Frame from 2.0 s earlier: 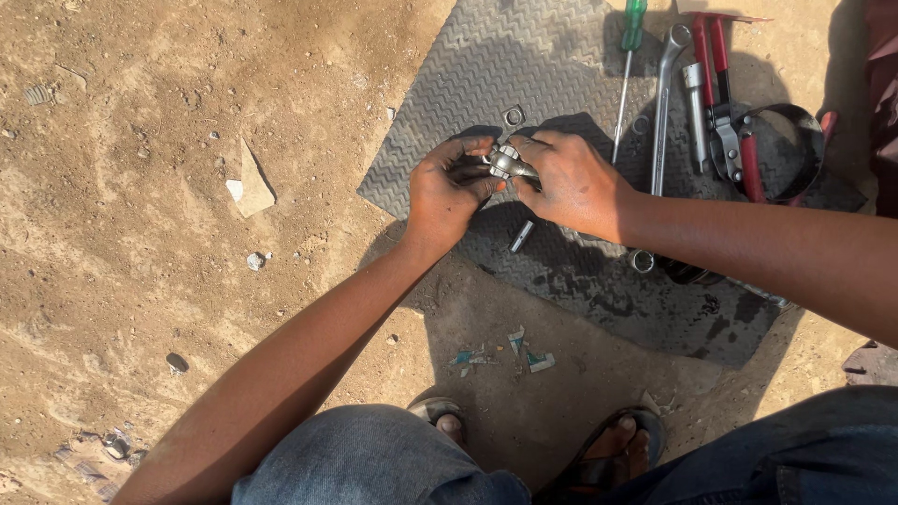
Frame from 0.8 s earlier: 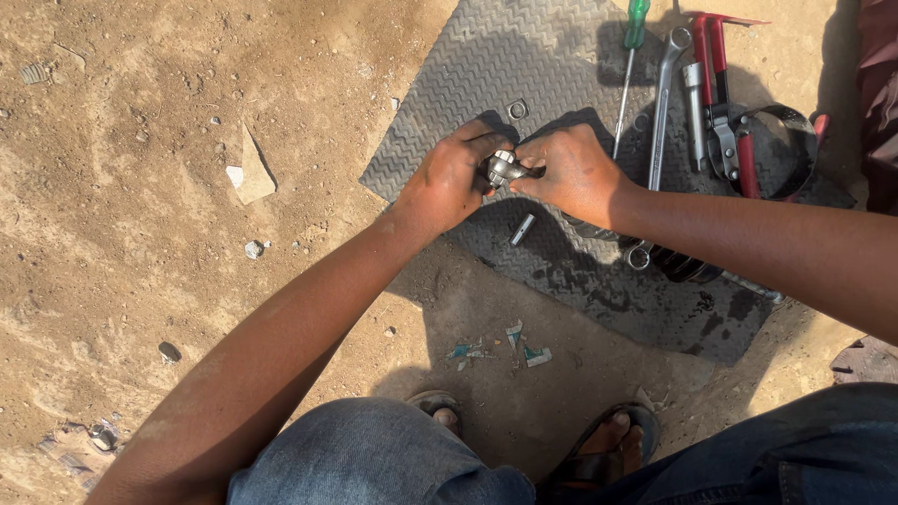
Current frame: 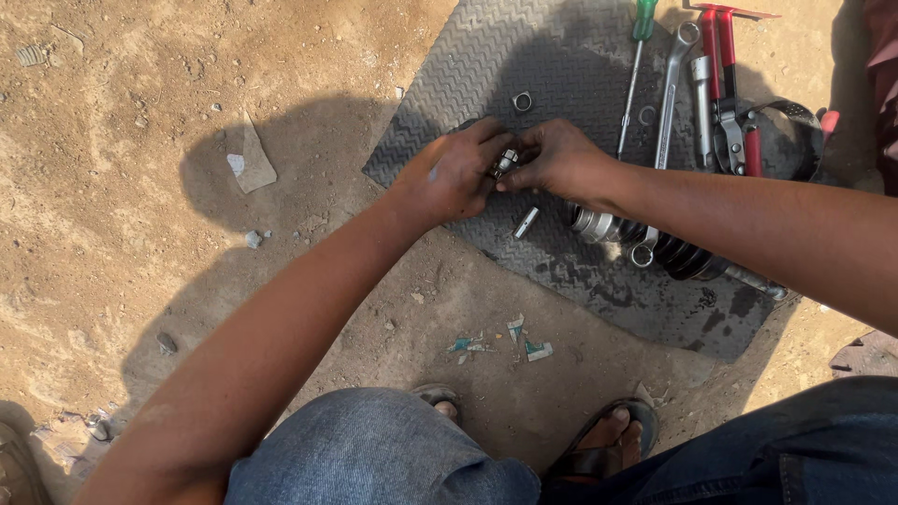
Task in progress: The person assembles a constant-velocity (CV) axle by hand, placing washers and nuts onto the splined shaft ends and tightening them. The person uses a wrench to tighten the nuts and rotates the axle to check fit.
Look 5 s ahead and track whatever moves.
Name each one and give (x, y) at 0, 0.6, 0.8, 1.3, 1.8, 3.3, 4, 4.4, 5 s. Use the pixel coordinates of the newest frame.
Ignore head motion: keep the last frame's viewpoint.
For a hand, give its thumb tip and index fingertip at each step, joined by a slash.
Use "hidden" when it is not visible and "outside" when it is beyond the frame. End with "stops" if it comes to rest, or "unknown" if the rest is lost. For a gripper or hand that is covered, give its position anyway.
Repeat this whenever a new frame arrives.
CV axle with black rubber boots: (643, 236) (644, 235) (644, 235) (644, 234) (645, 235) (622, 237) (555, 205) (564, 203) (573, 200)
left hand: (492, 185)/(514, 143) (489, 183)/(504, 145) (490, 186)/(503, 147) (490, 182)/(504, 142) (485, 186)/(504, 145) (465, 218)/(479, 173) (398, 205)/(401, 170) (403, 197)/(405, 168) (412, 191)/(411, 164)
right hand: (502, 189)/(502, 171) (505, 181)/(508, 169) (504, 182)/(506, 170) (506, 181)/(511, 159) (510, 165)/(514, 159) (760, 299)/(772, 254) (708, 236)/(710, 213) (631, 136)/(609, 119) (486, 248)/(485, 237)

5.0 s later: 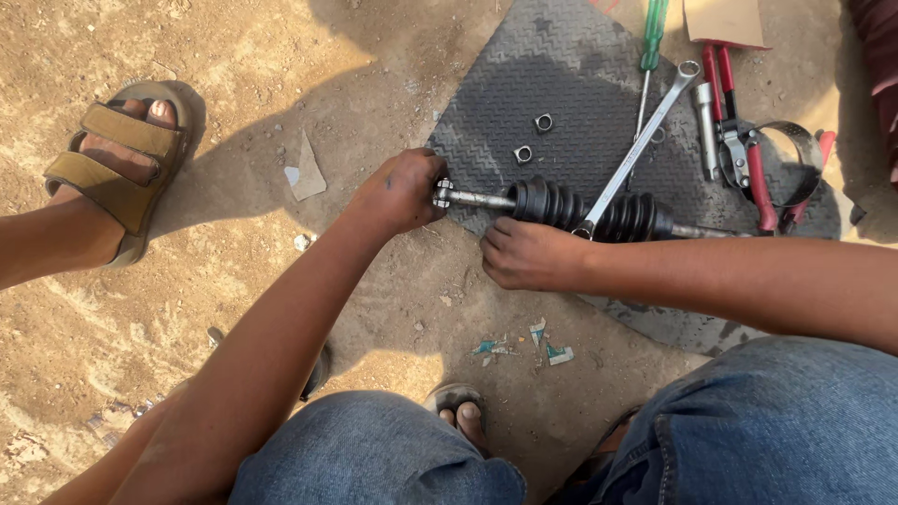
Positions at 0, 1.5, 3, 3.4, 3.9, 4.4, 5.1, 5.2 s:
right hand: (508, 259)/(507, 249) (732, 269)/(733, 253) (725, 271)/(734, 233) (717, 284)/(727, 241) (723, 279)/(731, 250) (706, 187)/(715, 176) (626, 128)/(620, 111) (657, 132)/(653, 116)

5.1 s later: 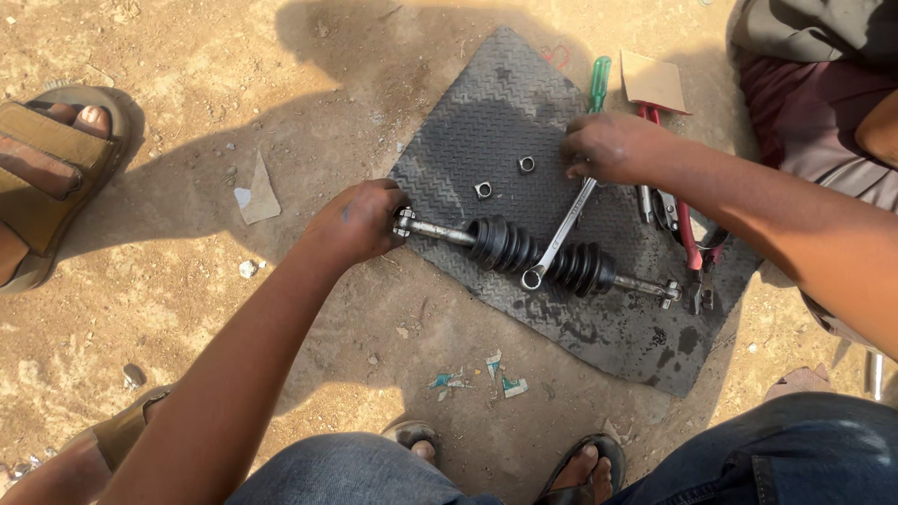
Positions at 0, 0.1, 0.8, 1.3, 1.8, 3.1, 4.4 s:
square steel nut: (526, 164) (526, 164) (526, 164) (526, 164) (526, 164) (548, 171) (670, 311)
thin metal washer: hidden hidden (647, 243) (671, 323) (662, 315) hidden hidden
right hand: (573, 174)/(568, 157) (599, 179)/(596, 165) (650, 247)/(648, 235) (671, 327)/(681, 321) (665, 320)/(673, 318) (549, 180)/(544, 157) (662, 318)/(692, 314)

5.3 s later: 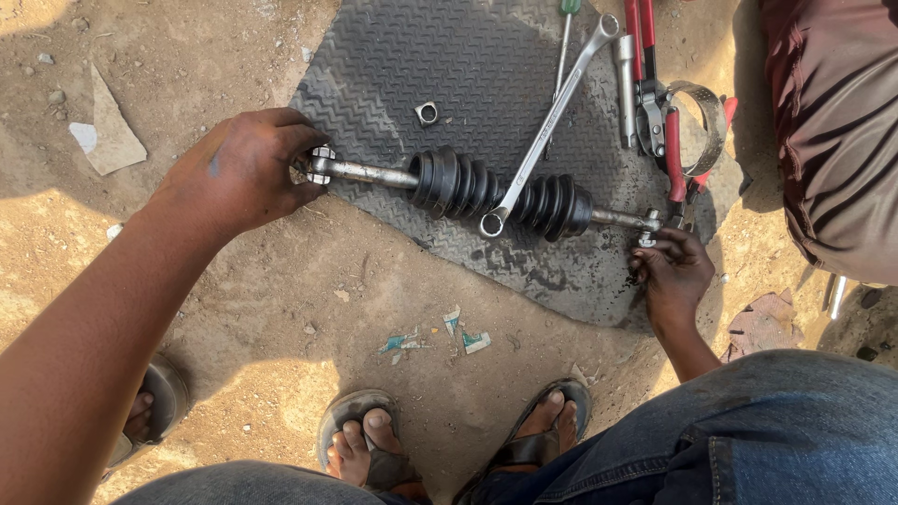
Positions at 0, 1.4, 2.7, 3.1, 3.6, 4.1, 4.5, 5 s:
square steel nut: (427, 114) (427, 114) (666, 142) (659, 211) (659, 219) (656, 226) (655, 227) hidden
right hand: (643, 245)/(656, 228) (662, 242)/(651, 241) (661, 159)/(655, 136) (667, 218)/(672, 197) (667, 221)/(660, 205) (640, 260)/(646, 213) (635, 254)/(642, 209) (637, 249)/(645, 211)

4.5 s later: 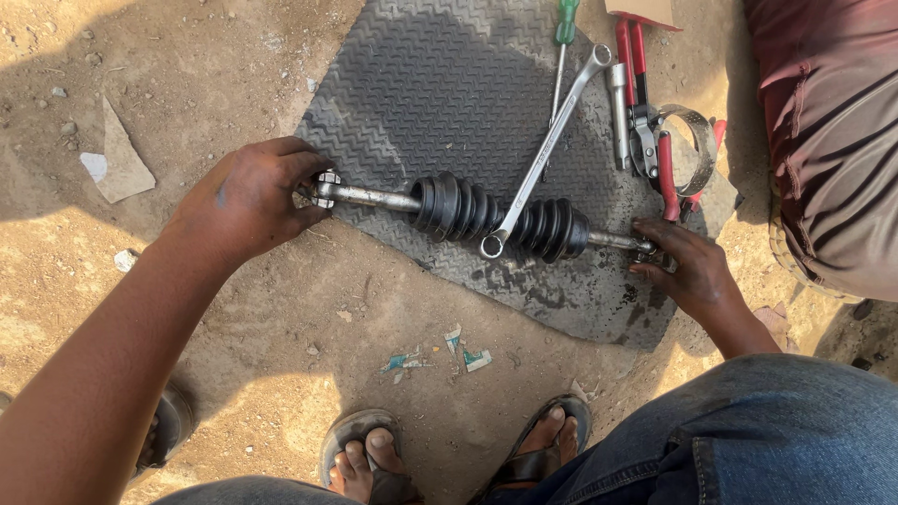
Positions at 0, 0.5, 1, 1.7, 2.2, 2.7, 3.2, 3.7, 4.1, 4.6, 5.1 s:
left hand: (323, 214)/(326, 163) (322, 214)/(324, 162) (322, 213)/(322, 161) (323, 217)/(329, 156) (322, 220)/(333, 157) (325, 222)/(347, 163) (331, 219)/(346, 171) (329, 218)/(349, 173) (330, 219)/(351, 176) (334, 213)/(344, 167) (321, 204)/(321, 148)
right hand: (630, 269)/(635, 225) (631, 264)/(638, 226) (631, 261)/(638, 225) (630, 266)/(638, 225) (629, 264)/(635, 226) (639, 263)/(653, 212) (642, 255)/(653, 215) (642, 253)/(652, 215) (644, 249)/(654, 214) (659, 235)/(668, 213) (644, 258)/(663, 218)

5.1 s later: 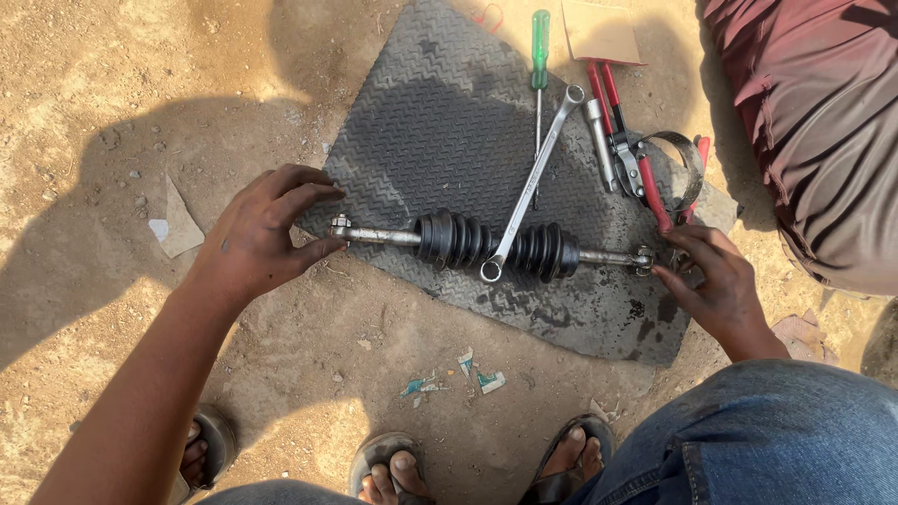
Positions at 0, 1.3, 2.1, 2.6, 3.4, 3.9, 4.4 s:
CV axle with black rubber boots: (497, 247) (501, 244) (522, 307) (534, 291) (545, 255) (507, 233) (481, 237)
square steel nut: (641, 271) hidden (697, 304) (737, 298) hidden hidden hidden
square steel nut: (644, 251) hidden (695, 284) (736, 276) hidden hidden hidden
left hand: (340, 246)/(337, 198) (341, 245)/(348, 214) (338, 332)/(343, 295) (310, 313)/(315, 266) (292, 269)/(294, 214) (348, 218)/(363, 180) (319, 221)/(327, 195)
right hand: (652, 274)/(665, 234) (639, 277)/(641, 234) (696, 317)/(683, 270) (739, 317)/(727, 271) (741, 291)/(737, 237) (639, 286)/(647, 241) (602, 280)/(610, 241)

